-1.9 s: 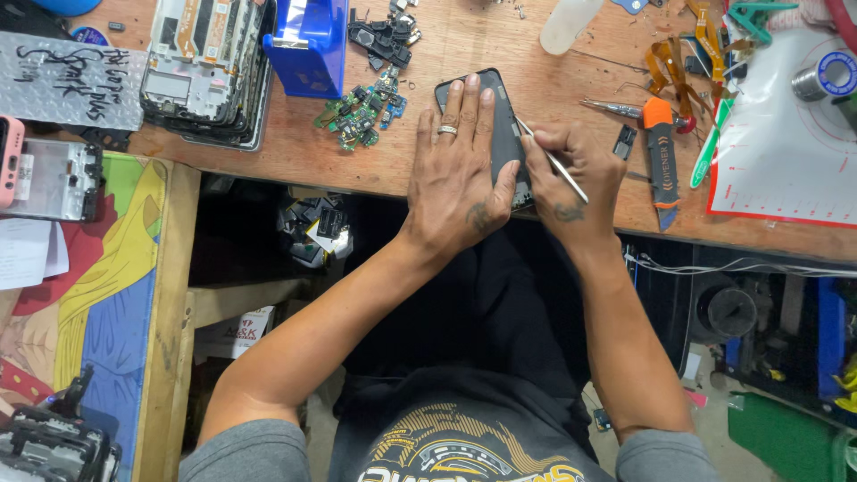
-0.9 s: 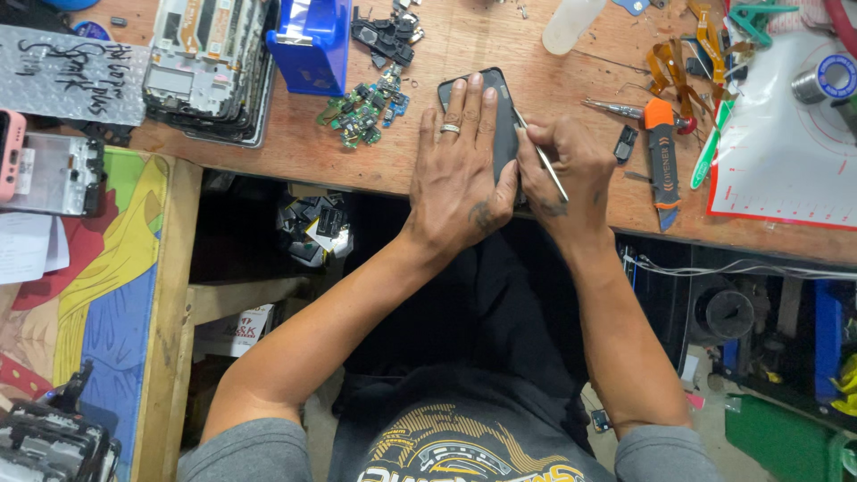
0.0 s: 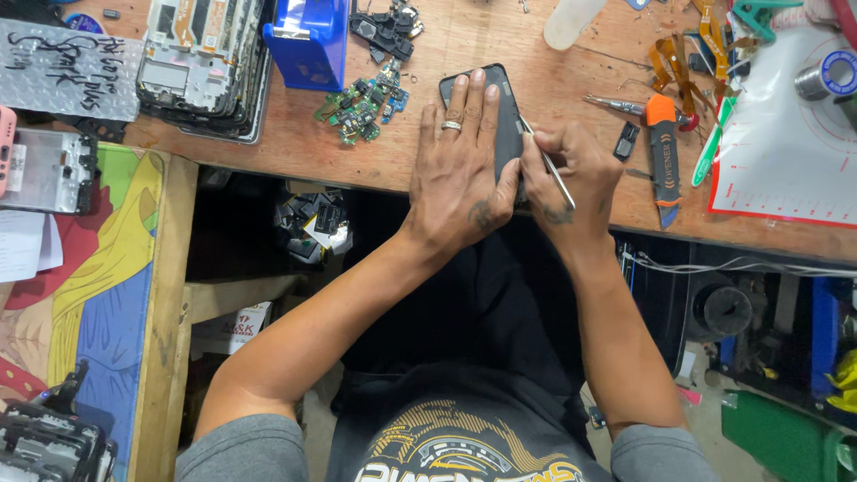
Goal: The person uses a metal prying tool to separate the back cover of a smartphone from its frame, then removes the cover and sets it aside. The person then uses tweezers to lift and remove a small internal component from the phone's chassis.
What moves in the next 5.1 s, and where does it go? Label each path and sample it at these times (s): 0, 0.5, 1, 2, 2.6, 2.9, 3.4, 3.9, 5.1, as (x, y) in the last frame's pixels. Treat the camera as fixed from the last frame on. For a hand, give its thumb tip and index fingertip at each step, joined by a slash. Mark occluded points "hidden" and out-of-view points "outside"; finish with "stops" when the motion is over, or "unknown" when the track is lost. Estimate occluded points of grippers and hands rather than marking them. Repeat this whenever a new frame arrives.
black smartphone chassis: (495, 135) (492, 136) (496, 138) (508, 159) (502, 169) (497, 166) (544, 122) (470, 121) (483, 140)
metal tweezers: (548, 163) (538, 122) (563, 151) (610, 149) (609, 148) (607, 137) (614, 143) (654, 210) (617, 170)
left hand: (514, 167)/(485, 85) (510, 166)/(483, 86) (517, 166)/(487, 83) (526, 90)/(524, 90) (504, 113)/(511, 98) (486, 84)/(482, 84) (522, 33)/(518, 32) (452, 12)/(456, 11) (505, 192)/(481, 173)
right hand: (529, 134)/(541, 141) (515, 98)/(529, 104) (537, 126)/(550, 131) (581, 127)/(595, 124) (583, 124)/(592, 122) (585, 124)/(584, 103) (590, 119)/(585, 85) (649, 195)/(592, 169) (634, 150)/(577, 149)

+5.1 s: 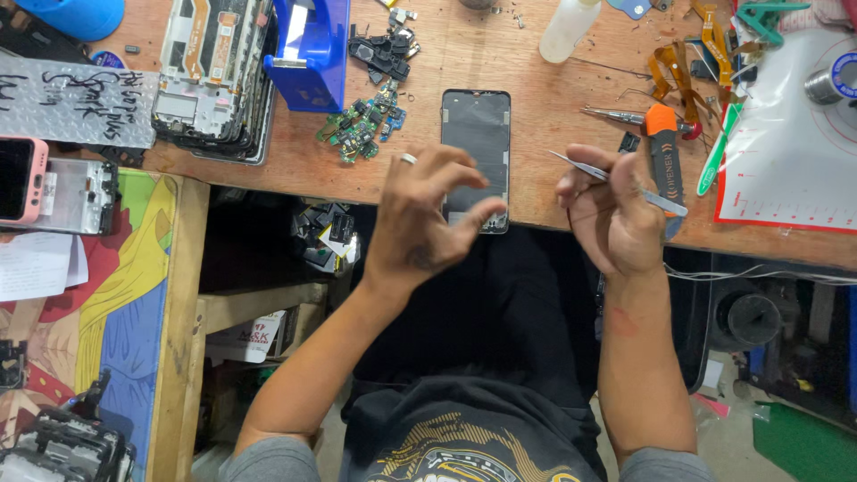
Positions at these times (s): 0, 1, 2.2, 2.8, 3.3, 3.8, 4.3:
black smartphone chassis: (475, 158) (493, 179) stops
metal tweezers: (617, 182) (600, 197) (580, 268) (573, 270) (569, 248) (569, 233) (578, 264)
left hand: (498, 208)/(475, 190) (484, 151)/(493, 130) (512, 200)/(505, 133) (528, 205)/(502, 134) stops
right hand: (633, 162)/(576, 162) (616, 170)/(558, 159) (562, 238)/(568, 234) (554, 241)/(565, 235) (548, 221)/(556, 217) (549, 214)/(558, 209) (559, 233)/(567, 233)

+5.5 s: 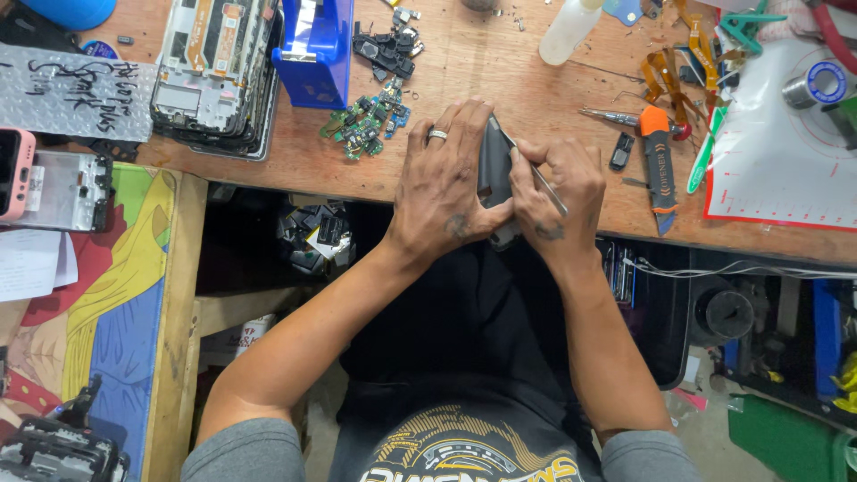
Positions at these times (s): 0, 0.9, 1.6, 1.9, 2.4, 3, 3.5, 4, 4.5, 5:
black smartphone chassis: (493, 178) (492, 175) (501, 177) (499, 176) (500, 178) (500, 178) (501, 179) (507, 182) stops
metal tweezers: (533, 169) (540, 146) (547, 181) (539, 141) (550, 176) (553, 156) (542, 149) (550, 148) (549, 143) (564, 134)
left hand: (513, 194)/(484, 99) (517, 199)/(482, 100) (522, 196)/(488, 101) (524, 199)/(488, 103) (525, 196)/(489, 103) (527, 201)/(489, 103) (525, 202)/(493, 104) (528, 214)/(506, 108) (538, 210)/(498, 104) (532, 217)/(503, 104)
right hand: (518, 155)/(524, 151) (515, 128)/(522, 122) (531, 161)/(535, 160) (518, 123)/(527, 124) (533, 154)/(540, 156) (529, 133)/(533, 136) (525, 133)/(532, 133) (531, 131)/(534, 129) (530, 126)/(536, 129) (536, 117)/(538, 121)

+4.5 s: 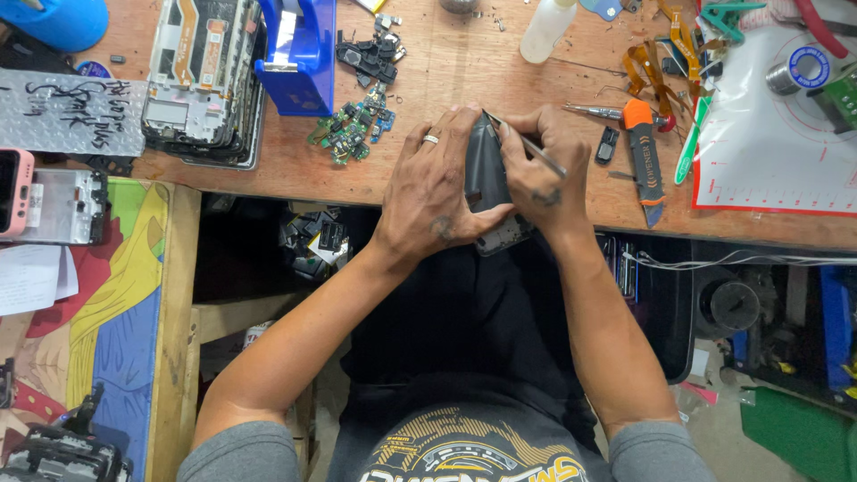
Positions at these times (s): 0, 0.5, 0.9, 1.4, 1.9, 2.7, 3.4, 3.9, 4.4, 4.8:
black smartphone chassis: (483, 182) (488, 184) (486, 190) (485, 181) (458, 162) (449, 167) stops
metal tweezers: (525, 142) (539, 133) (547, 155) (553, 155) (553, 180) (548, 182) (546, 169) (552, 185) (551, 181) (556, 169)
left hand: (517, 209)/(471, 106) (511, 216)/(476, 106) (502, 177)/(465, 101) (535, 192)/(488, 124) (498, 172)/(487, 139) (495, 174)/(484, 144) stops
right hand: (506, 126)/(512, 129) (511, 117)/(513, 121) (524, 138)/(527, 133) (532, 135)/(532, 126) (536, 156)/(536, 151) (530, 157)/(531, 151) (519, 152)/(522, 140) (532, 158)/(534, 152) (532, 157)/(534, 151) (530, 152)/(529, 143)

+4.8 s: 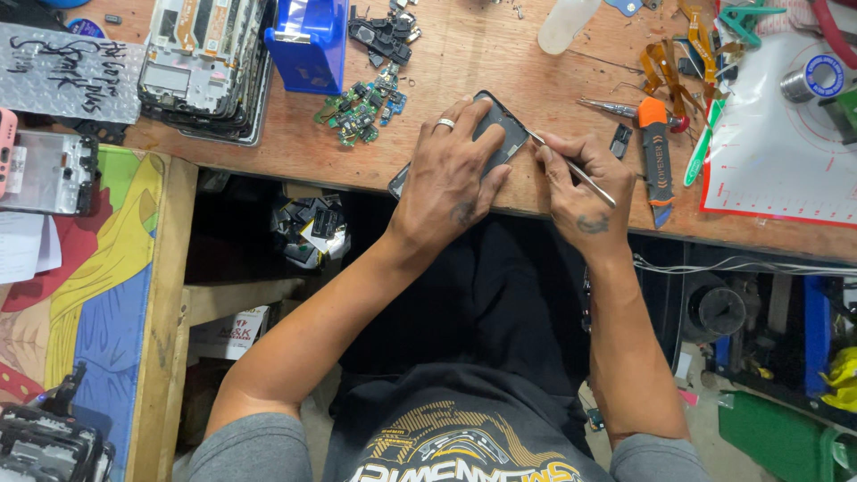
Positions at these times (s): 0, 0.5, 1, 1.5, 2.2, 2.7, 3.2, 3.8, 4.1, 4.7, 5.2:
metal tweezers: (570, 166) (571, 158) (578, 154) (604, 156) (605, 181) (574, 163) (570, 174) (565, 177) (558, 166) (568, 173) (558, 181)
left hand: (503, 169)/(496, 136) (502, 169)/(497, 131) (504, 170)/(497, 135) (504, 171)/(493, 140) (532, 185)/(513, 190) (517, 181)/(525, 140) (511, 155)/(492, 105) stops
right hand: (545, 146)/(544, 137) (544, 143)/(543, 136) (551, 139)/(552, 132) (585, 137)/(586, 133) (592, 172)/(589, 167) (549, 148)/(552, 137) (547, 149)/(549, 142) (545, 148)/(545, 142) (539, 144)/(539, 134) (548, 145)/(547, 141) (542, 150)/(544, 149)

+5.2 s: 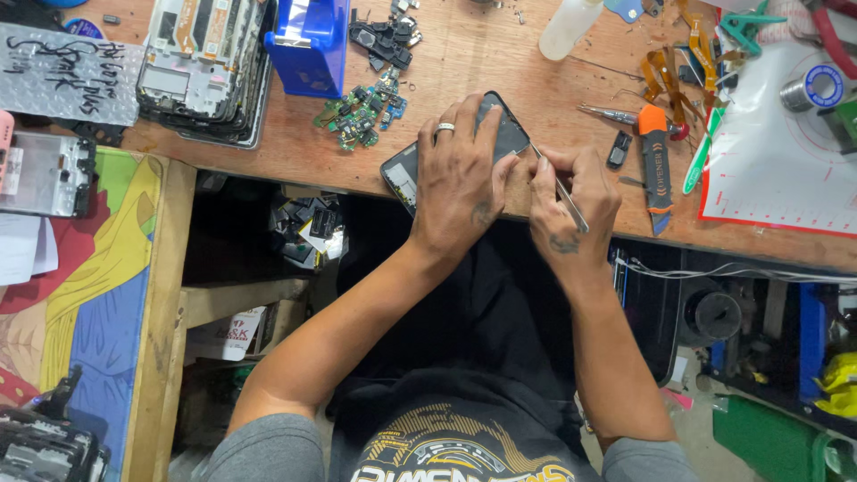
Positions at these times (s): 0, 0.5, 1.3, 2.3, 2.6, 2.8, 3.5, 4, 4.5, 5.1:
black smartphone chassis: (455, 157) (455, 158) (459, 160) (464, 161) (464, 161) (463, 161) (463, 161) (463, 162) (469, 172) (466, 151)
metal tweezers: (560, 187) (560, 178) (563, 160) (567, 179) (565, 177) (563, 174) (560, 156) (579, 171) (594, 187) (579, 215)
left hand: (512, 156)/(493, 104) (511, 162)/(492, 108) (515, 165)/(492, 94) (523, 185)/(503, 106) (522, 183)/(502, 107) (523, 185)/(501, 106) (524, 183)/(502, 106) (510, 189)/(510, 127) (505, 184)/(522, 155) (529, 194)/(498, 136)
right hand: (544, 156)/(545, 156) (540, 149)/(542, 150) (538, 151)/(537, 128) (546, 154)/(557, 159) (545, 151)/(557, 158) (546, 148)/(554, 156) (540, 138)/(550, 142) (555, 152)/(560, 150) (567, 169)/(575, 171) (560, 191)/(570, 191)

